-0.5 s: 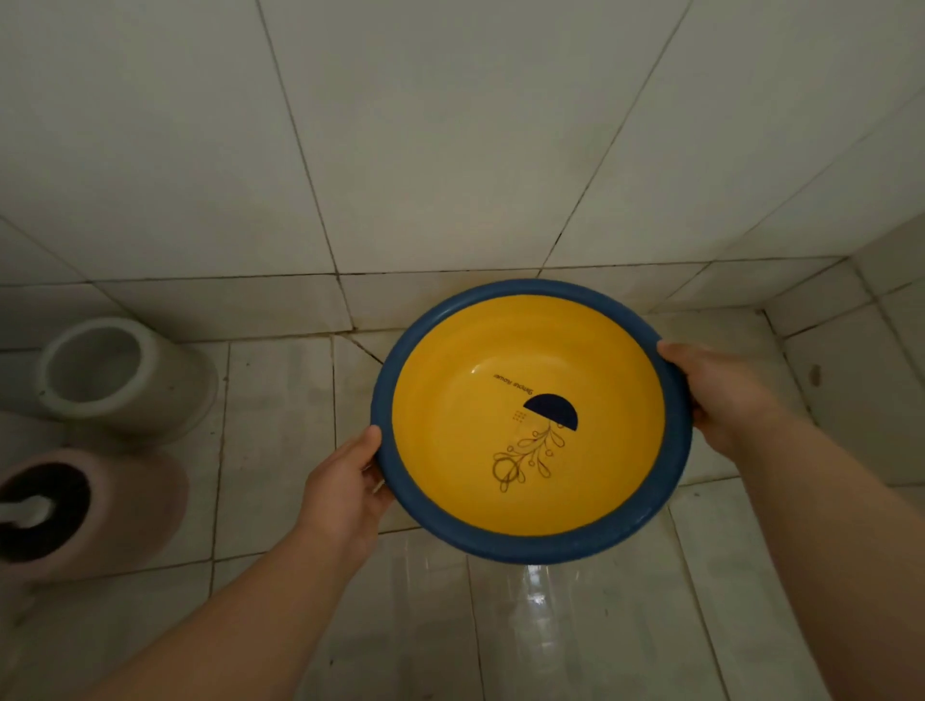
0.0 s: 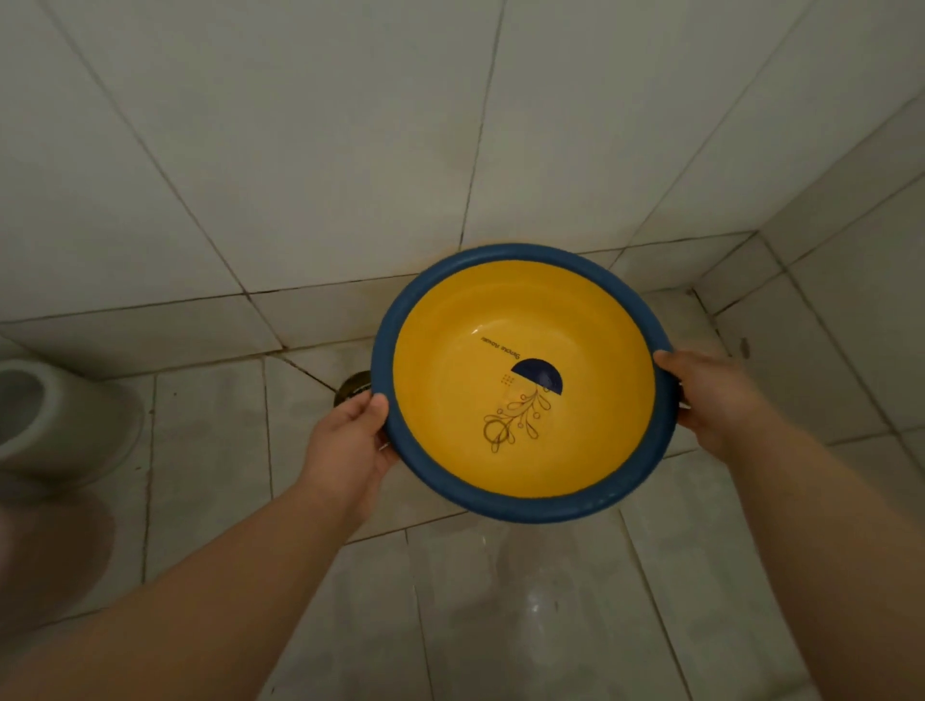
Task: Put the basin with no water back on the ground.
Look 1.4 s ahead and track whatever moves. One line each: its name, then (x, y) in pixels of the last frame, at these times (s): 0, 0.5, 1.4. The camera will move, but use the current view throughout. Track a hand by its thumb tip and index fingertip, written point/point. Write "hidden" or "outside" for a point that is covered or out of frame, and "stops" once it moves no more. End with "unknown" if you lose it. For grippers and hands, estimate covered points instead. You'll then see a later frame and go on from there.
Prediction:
yellow basin with blue rim: (525, 382) (611, 380) (605, 396)
left hand: (385, 394)/(402, 381) (494, 385)/(516, 381) (517, 434)/(511, 417)
right hand: (654, 352)/(642, 349) (711, 432)/(703, 424) (687, 466)/(687, 435)

